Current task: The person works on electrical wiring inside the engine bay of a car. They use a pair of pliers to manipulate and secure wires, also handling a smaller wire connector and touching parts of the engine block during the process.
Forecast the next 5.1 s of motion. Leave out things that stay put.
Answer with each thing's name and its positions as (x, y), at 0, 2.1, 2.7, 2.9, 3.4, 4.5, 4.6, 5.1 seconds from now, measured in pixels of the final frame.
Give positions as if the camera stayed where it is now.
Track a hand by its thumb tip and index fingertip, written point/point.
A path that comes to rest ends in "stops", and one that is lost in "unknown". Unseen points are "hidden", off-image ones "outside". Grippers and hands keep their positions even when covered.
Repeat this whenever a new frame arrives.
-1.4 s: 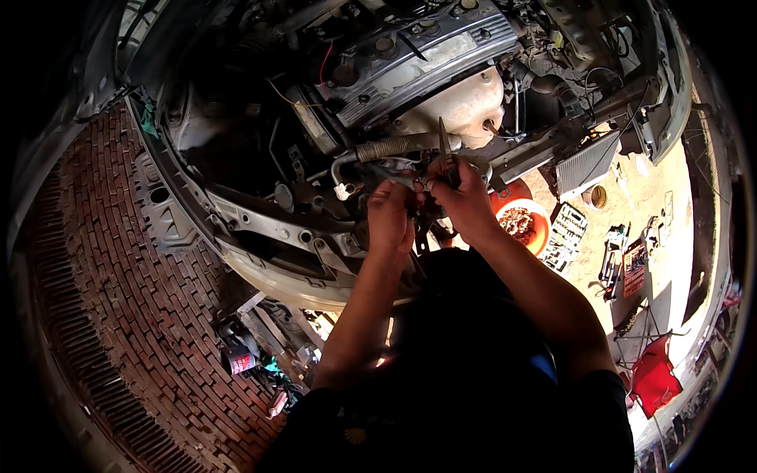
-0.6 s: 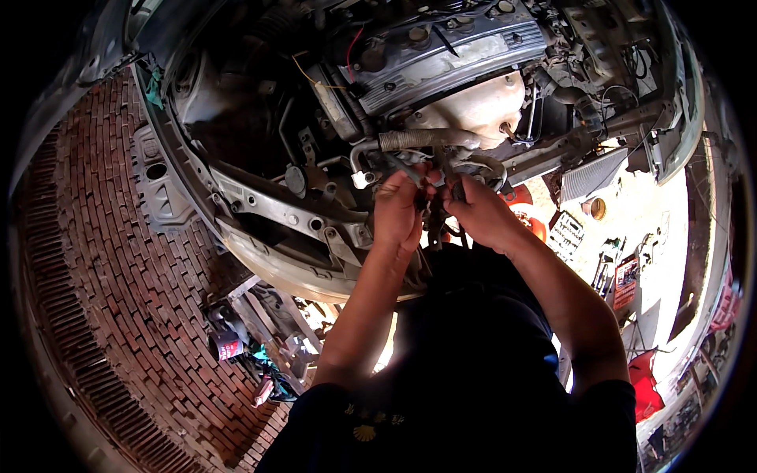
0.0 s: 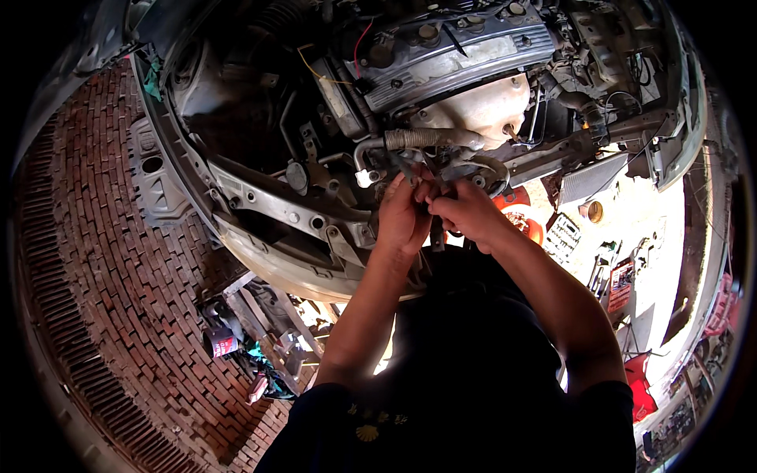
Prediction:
needle-nose pliers with red and black handles: (442, 189) (482, 178) (460, 161) (461, 154) (473, 134) (417, 70) (408, 61) (408, 61)
short yellow wire: (317, 73) (317, 73) (317, 73) (317, 73) (315, 73) (312, 71) (317, 64) (480, 116)
grey-sleeved wiring harness: (407, 171) (426, 175) (429, 163) (433, 170) (402, 167) (369, 151) (372, 145) (384, 148)
left hand: (411, 170)/(424, 173) (439, 179)/(443, 179) (418, 170)/(418, 158) (429, 186)/(431, 174) (408, 186)/(411, 177) (367, 151)/(370, 149) (371, 149)/(374, 146) (383, 150)/(385, 148)
right hand: (434, 209)/(432, 206) (461, 172)/(464, 182) (445, 176)/(451, 170) (441, 173)/(448, 172) (456, 148)/(459, 138) (339, 73)/(340, 58) (325, 72)/(327, 60) (475, 126)/(462, 119)

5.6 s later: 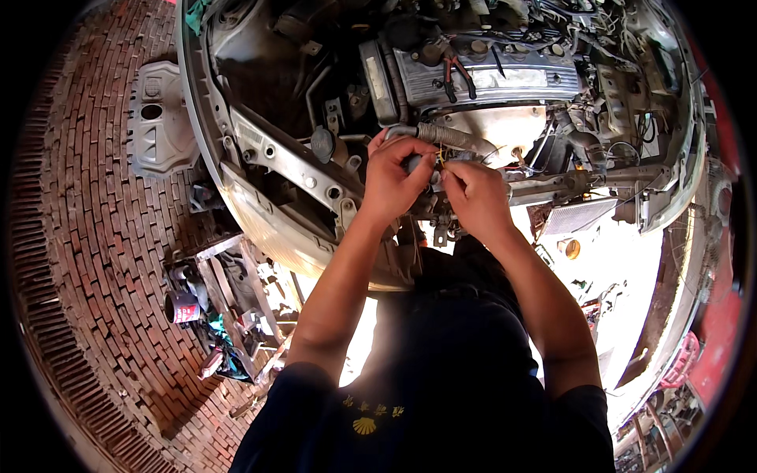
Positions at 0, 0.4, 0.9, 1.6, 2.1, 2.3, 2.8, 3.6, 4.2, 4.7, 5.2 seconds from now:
short yellow wire: (441, 155) (441, 165) (445, 168) (448, 170) (451, 172) (459, 167) (449, 174) stops
grey-sleeved wiring harness: (415, 162) (414, 162) (418, 164) (426, 172) (432, 178) stops
left hand: (431, 158)/(430, 153) (433, 160)/(431, 155) (437, 165)/(432, 161) (439, 169)/(434, 165) (440, 175)/(441, 171) stops
right hand: (446, 173)/(451, 173) (448, 177)/(451, 179) (448, 178)/(451, 167) (450, 164)/(458, 162) (457, 166)/(453, 174) (471, 168)/(467, 160) (459, 178)/(462, 172) (465, 175)/(464, 169) (466, 173)/(468, 168) (458, 178)/(463, 174) (470, 178)/(466, 172)

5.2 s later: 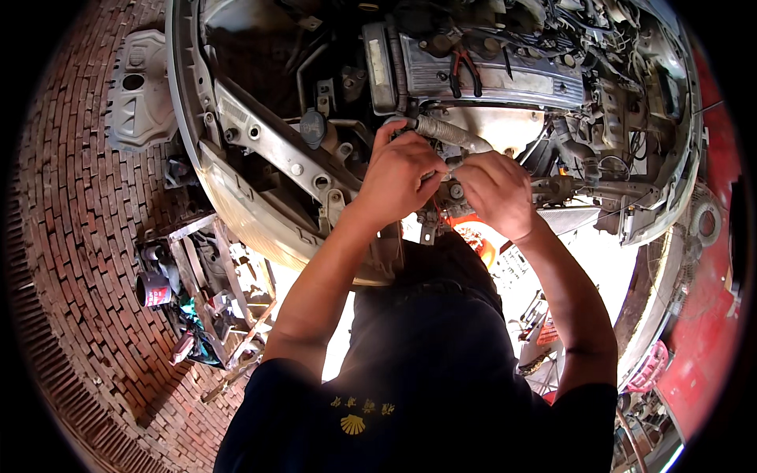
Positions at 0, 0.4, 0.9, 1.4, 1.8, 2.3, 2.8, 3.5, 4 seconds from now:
short yellow wire: (451, 171) (447, 174) (451, 172) (444, 174) (446, 173) (442, 170) (439, 158) (458, 169) (458, 167)
black connector with red and black leads: hidden hidden hidden hidden hidden hidden hidden (471, 235) (491, 213)
grey-sleeved wiring harness: (427, 177) (427, 179) (427, 177) (427, 177) (425, 177) (422, 173) (419, 154) (431, 161) (433, 156)
left hand: (438, 176)/(439, 172) (437, 177)/(440, 173) (438, 176)/(439, 172) (436, 176)/(437, 172) (435, 178)/(437, 173) (433, 175)/(434, 172) (436, 157)/(432, 152) (445, 164)/(453, 157) (445, 161)/(445, 152)
right hand: (467, 179)/(465, 172) (460, 181)/(461, 177) (465, 175)/(467, 164) (449, 172)/(450, 176) (464, 180)/(460, 171) (455, 177)/(457, 174) (431, 180)/(430, 181) (466, 182)/(464, 187) (468, 176)/(470, 183)

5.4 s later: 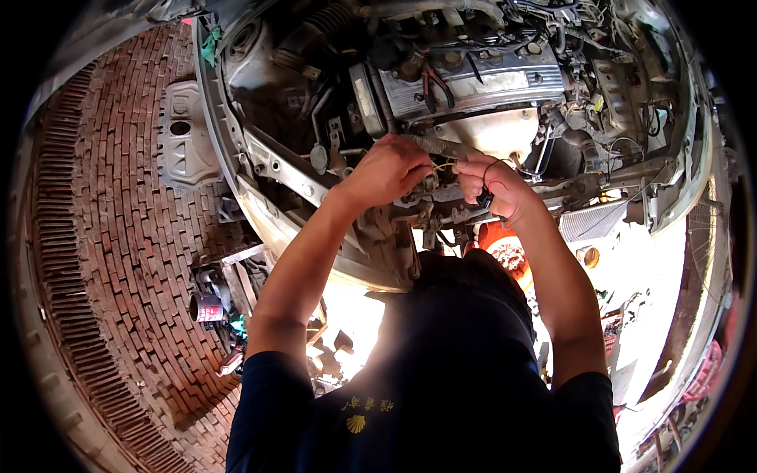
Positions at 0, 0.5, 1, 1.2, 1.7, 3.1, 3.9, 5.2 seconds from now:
needle-nose pliers with red and black handles: (432, 80) (432, 80) (432, 80) (432, 80) (432, 80) (432, 80) (432, 80) (500, 147)
short yellow wire: (446, 166) (443, 158) (448, 159) (454, 173) (468, 182) (458, 212) hidden hidden
black connector with red and black leads: (485, 199) (483, 187) (484, 196) (484, 214) (495, 225) (486, 239) (470, 239) hidden
grey-sleeved wiring harness: (418, 168) (413, 162) (408, 166) (408, 166) (408, 166) (411, 183) (419, 189) (424, 188)
small black plug with thin pale wire: hidden hidden hidden (412, 252) (442, 206) (423, 212) (428, 223) (425, 216)
left hand: (427, 174)/(425, 168) (432, 174)/(426, 167) (434, 185)/(423, 156) (429, 244)/(424, 229) (439, 209)/(446, 196) (425, 210)/(425, 208) (412, 214)/(427, 205) (427, 224)/(424, 209)
right hand: (460, 165)/(461, 171) (460, 150)/(459, 158) (464, 155)/(465, 165) (468, 172)/(467, 182) (485, 185)/(477, 192) (487, 222)/(485, 219) (484, 233)/(481, 229) (513, 157)/(487, 147)

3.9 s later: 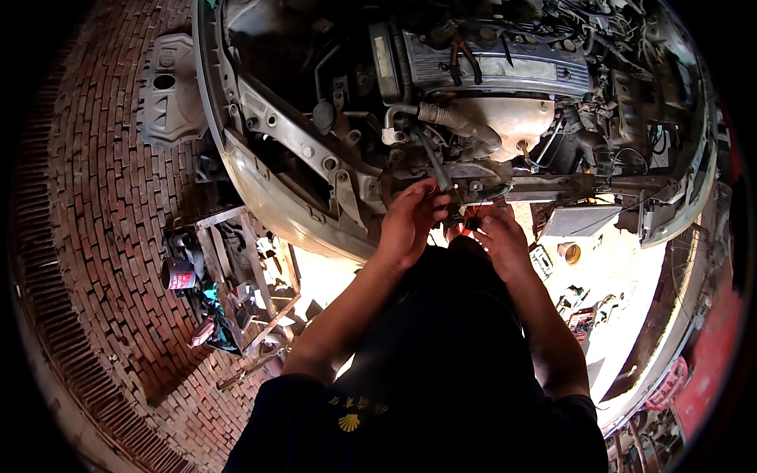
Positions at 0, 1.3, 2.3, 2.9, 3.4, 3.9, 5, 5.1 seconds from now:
needle-nose pliers with red and black handles: (461, 56) (528, 135) (474, 236) (469, 222) (473, 227) (473, 219) stops
left hand: (419, 189)/(433, 181) (433, 202)/(432, 186) (424, 200)/(422, 183) (430, 200)/(424, 184) stops
right hand: (488, 219)/(485, 213) (539, 148)/(511, 132) (465, 255)/(465, 245) (470, 243)/(471, 229) (471, 246)/(475, 233) (473, 232)/(482, 224) (482, 237)/(487, 223) (484, 236)/(486, 221)

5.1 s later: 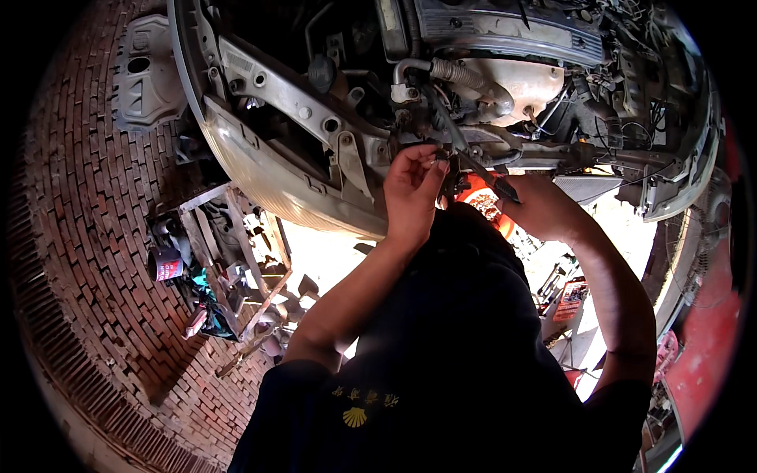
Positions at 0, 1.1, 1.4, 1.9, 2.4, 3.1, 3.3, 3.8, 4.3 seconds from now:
needle-nose pliers with red and black handles: (494, 183) (468, 163) (469, 167) (476, 148) (517, 147) (500, 118) (506, 109) (501, 98) (481, 133)
grey-sleeved wiring harness: (450, 128) (450, 128) (450, 128) (450, 128) (450, 128) (458, 121) (464, 113) hidden hidden
small black plug with thin pale wire: (441, 155) (444, 156) (445, 158) (437, 157) (450, 157) (436, 154) (436, 150) (473, 111) (459, 98)
left hand: (442, 164)/(434, 149) (444, 165)/(437, 147) (445, 168)/(438, 153) (438, 163)/(434, 150) (450, 162)/(453, 149) (431, 159)/(439, 145) (435, 155)/(441, 142) (469, 127)/(476, 111) (458, 109)/(458, 102)
right hand: (500, 204)/(501, 188) (477, 179)/(482, 158) (473, 183)/(479, 162) (470, 174)/(468, 177) (508, 178)/(498, 169) (479, 141)/(482, 126) (491, 117)/(497, 105) (485, 109)/(491, 96) (473, 143)/(474, 136)

